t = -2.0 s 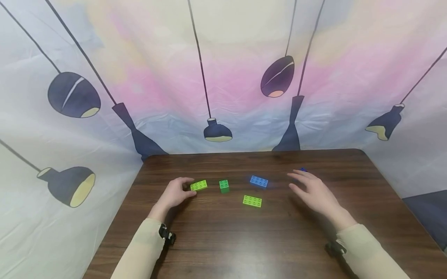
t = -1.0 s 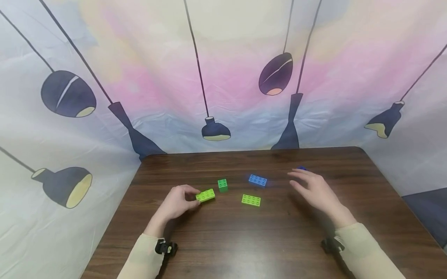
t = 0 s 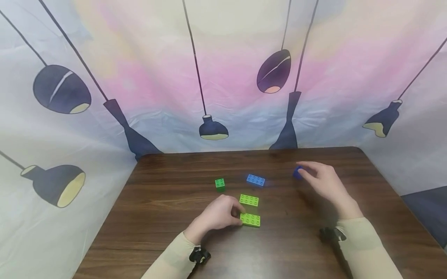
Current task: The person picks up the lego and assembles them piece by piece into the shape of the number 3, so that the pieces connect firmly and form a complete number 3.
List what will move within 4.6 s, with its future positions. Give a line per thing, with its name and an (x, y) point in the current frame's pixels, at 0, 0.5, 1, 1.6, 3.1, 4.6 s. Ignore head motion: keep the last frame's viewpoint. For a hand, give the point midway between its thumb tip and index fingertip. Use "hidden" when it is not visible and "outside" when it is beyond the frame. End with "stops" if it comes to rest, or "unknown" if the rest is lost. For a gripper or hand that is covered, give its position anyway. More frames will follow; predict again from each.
dark blue 2x2 lego brick: (298, 173) (299, 173) (300, 173) (300, 173) (300, 173) (274, 196)
right hand: (294, 167) (297, 169) (296, 167) (296, 171) (298, 175) (269, 198)

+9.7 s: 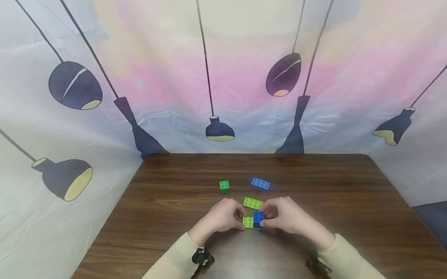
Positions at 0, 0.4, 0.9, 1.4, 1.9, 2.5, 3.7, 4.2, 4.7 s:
right hand: (256, 220) (256, 220) (256, 221) (256, 221) (256, 220) (257, 220) (264, 192) (259, 181) (258, 185)

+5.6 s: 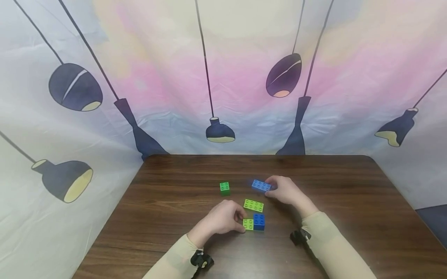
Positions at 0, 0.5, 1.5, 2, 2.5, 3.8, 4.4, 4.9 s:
light blue 2x4 lego brick: (261, 187) (261, 187) (261, 187) (262, 187) (264, 187) (262, 198) (261, 204) (259, 207)
right hand: (260, 189) (260, 189) (260, 189) (261, 190) (263, 189) (263, 202) (262, 208) (260, 211)

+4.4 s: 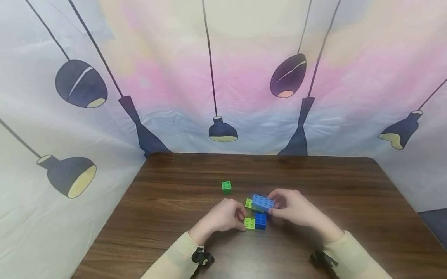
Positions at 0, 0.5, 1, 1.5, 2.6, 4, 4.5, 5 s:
light blue 2x4 lego brick: (263, 203) (261, 206) (258, 212) (257, 214) (257, 215) stops
right hand: (263, 207) (262, 211) (259, 215) (258, 217) stops

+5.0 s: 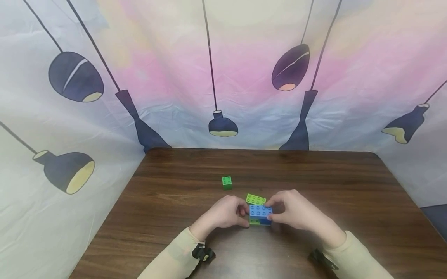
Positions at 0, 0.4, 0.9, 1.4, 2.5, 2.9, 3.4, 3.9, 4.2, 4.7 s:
left hand: (243, 222) (243, 222) (243, 221) (242, 219) (223, 172) (219, 177) (221, 181) stops

